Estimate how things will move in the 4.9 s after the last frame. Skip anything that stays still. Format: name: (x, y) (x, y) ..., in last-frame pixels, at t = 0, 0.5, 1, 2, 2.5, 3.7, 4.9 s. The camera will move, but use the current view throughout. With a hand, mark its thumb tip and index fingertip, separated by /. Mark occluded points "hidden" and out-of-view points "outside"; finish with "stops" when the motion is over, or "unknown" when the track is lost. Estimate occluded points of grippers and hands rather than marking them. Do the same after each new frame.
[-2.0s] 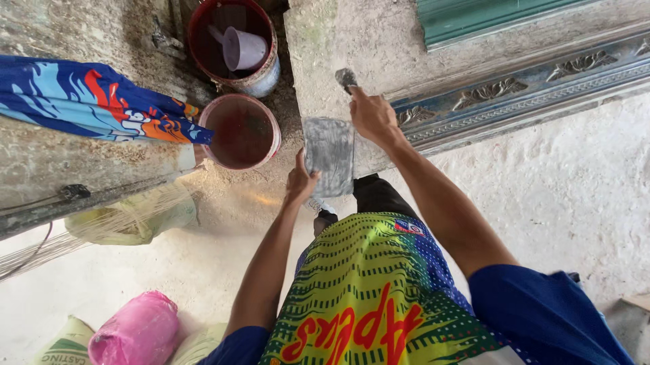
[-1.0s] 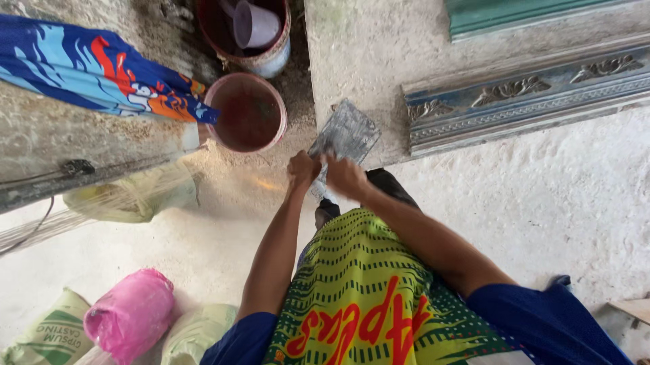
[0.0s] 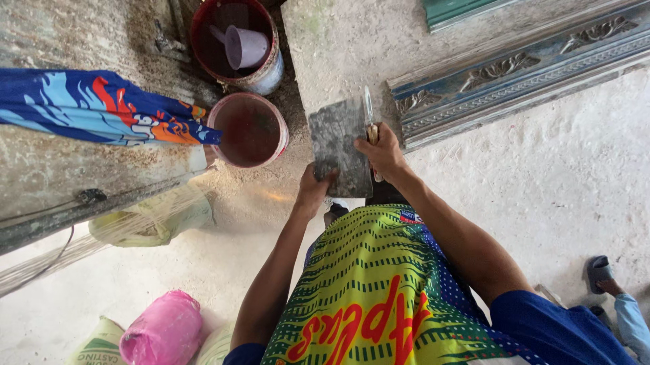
gray rectangular metal scraper plate: (339, 147) (338, 91) (319, 118) (338, 131) (338, 134) (325, 133) (387, 101)
wooden-handled putty knife: (371, 124) (409, 133) (402, 125) (356, 97) (342, 82) (337, 167) (458, 97)
left hand: (338, 171)/(325, 162) (330, 112)/(324, 106) (304, 131)/(294, 126) (337, 162)/(315, 142) (333, 159)/(311, 138) (294, 139)/(301, 138) (328, 115)/(332, 125)
right hand: (358, 141)/(370, 139) (395, 144)/(403, 146) (389, 133)/(397, 137) (359, 119)/(360, 107) (345, 91)/(345, 81) (344, 168)/(351, 174) (427, 119)/(435, 126)

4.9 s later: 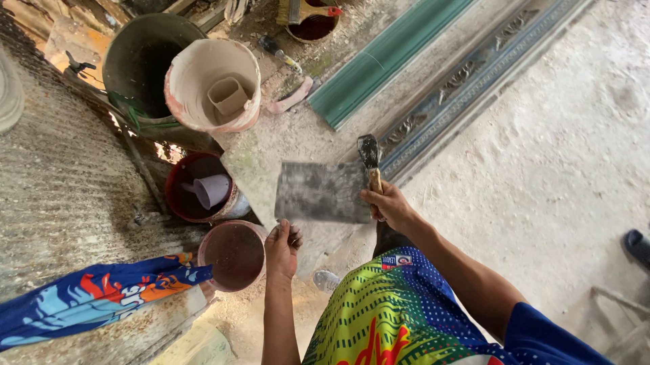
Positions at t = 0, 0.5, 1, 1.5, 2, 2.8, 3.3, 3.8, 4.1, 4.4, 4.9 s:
gray rectangular metal scraper plate: (323, 193) outside outside outside outside hidden hidden hidden hidden hidden hidden
wooden-handled putty knife: (373, 169) (394, 3) (393, 10) (341, 59) (347, 43) (347, 43) hidden hidden hidden hidden hidden
plaster-coated orange bucket: (213, 87) (213, 87) (213, 87) (225, 114) (295, 168) (295, 150) stops
small cream plastic scoop container: (227, 96) (227, 96) (227, 96) (227, 96) (227, 96) (301, 173) (288, 161) (288, 161) hidden hidden hidden
left hand: (283, 222)/(290, 228) (307, 205)/(305, 205) (264, 179)/(269, 184) (246, 181)/(225, 187) (312, 232)/(289, 235) (300, 233)/(306, 236) outside outside outside outside outside
right hand: (363, 192)/(374, 194) (381, 19)/(387, 23) (382, 31)/(383, 31) (350, 61)/(347, 64) (316, 178)/(308, 169) (305, 182)/(311, 142) (299, 132)/(297, 113) (302, 283)/(304, 270) outside outside outside

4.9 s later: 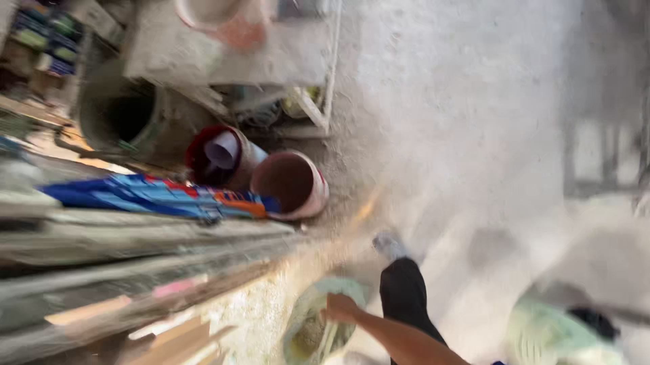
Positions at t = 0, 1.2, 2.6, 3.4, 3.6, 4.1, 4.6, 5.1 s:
pale green open sack of debris: (320, 322) (352, 345) (366, 215) (361, 213) (368, 217) (348, 198) stops
left hand: (306, 342)/(283, 342) outside (376, 252)/(377, 259) (355, 242)/(334, 249) (349, 246)/(340, 252) (354, 223)/(342, 229) (281, 116)/(295, 119) (257, 48)/(252, 60)
right hand: (318, 308)/(329, 289) (382, 327)/(382, 322) (365, 179)/(364, 170) (368, 214)/(362, 211) (401, 216)/(400, 215) (341, 208)/(334, 197) (433, 105)/(438, 99) (294, 6)/(289, 2)

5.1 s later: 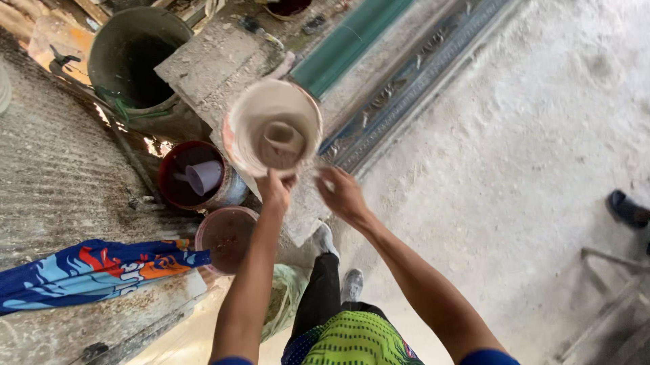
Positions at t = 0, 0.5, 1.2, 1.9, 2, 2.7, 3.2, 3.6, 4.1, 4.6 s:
plaster-coated orange bucket: (272, 129) (248, 115) (233, 106) stops
small cream plastic scoop container: (281, 138) (254, 123) (319, 269) (266, 322) (270, 317) (272, 308) (260, 310) (258, 315) (273, 304) (289, 292)
left hand: (276, 162)/(269, 157) (260, 162)/(263, 159) (326, 269)/(305, 262) (264, 315)/(268, 316) (268, 309)/(273, 323) (275, 305)/(280, 307) (258, 310)/(270, 306) (258, 310)/(268, 309) (247, 338)/(255, 339) (261, 329)/(263, 327)
right hand: (319, 181)/(319, 171) (258, 139)/(268, 111) (321, 262)/(319, 258) (260, 307)/(259, 310) (265, 302)/(271, 305) (275, 294)/(285, 295) (268, 294)/(270, 283) (265, 307)/(272, 308) (302, 236)/(306, 229) (290, 273)/(289, 269)

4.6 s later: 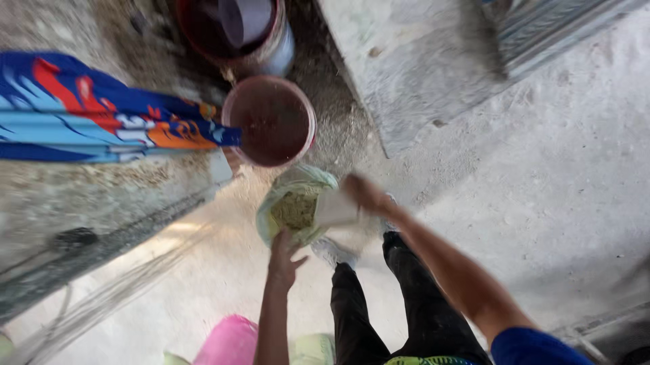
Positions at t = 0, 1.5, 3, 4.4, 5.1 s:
plaster-coated orange bucket: outside outside outside outside (420, 285)
small cream plastic scoop container: (336, 207) (356, 233) (354, 192) outside outside
left hand: (289, 236)/(290, 233) (290, 163)/(256, 159) (313, 169)/(332, 166) (259, 123)/(273, 102) (361, 238)/(353, 200)
right hand: (338, 183)/(336, 177) (361, 177)/(340, 188) (364, 176)/(357, 168) outside/(387, 11) (449, 208)/(433, 185)

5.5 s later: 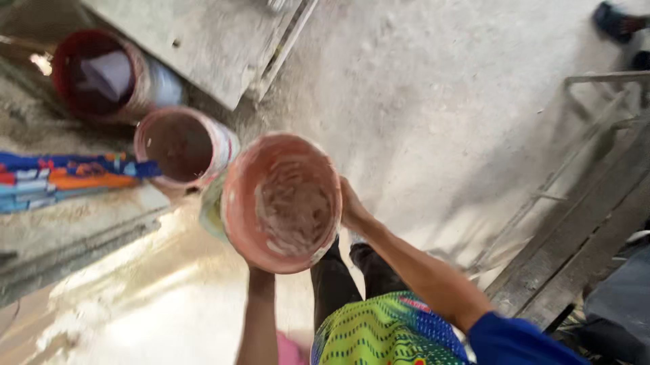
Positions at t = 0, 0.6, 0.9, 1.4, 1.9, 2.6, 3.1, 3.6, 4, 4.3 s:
plaster-coated orange bucket: (281, 203) (250, 245) (233, 233) (243, 301) (256, 256) (187, 169) outside (93, 54) outside outside
left hand: (256, 214)/(240, 191) (208, 271)/(189, 247) (195, 249)/(186, 227) (214, 315)/(216, 291) (238, 247)/(249, 247) (167, 183)/(185, 171) (189, 85)/(180, 98) (24, 81)/(67, 94) (37, 53)/(63, 60) (136, 29)/(128, 35)
right hand: (332, 179)/(316, 177) (372, 189)/(358, 181) (325, 201)/(313, 195) (312, 254)/(300, 263) (317, 245)/(309, 257) (228, 178)/(235, 142) (313, 123)/(317, 108) (358, 59)/(363, 66) outside outside

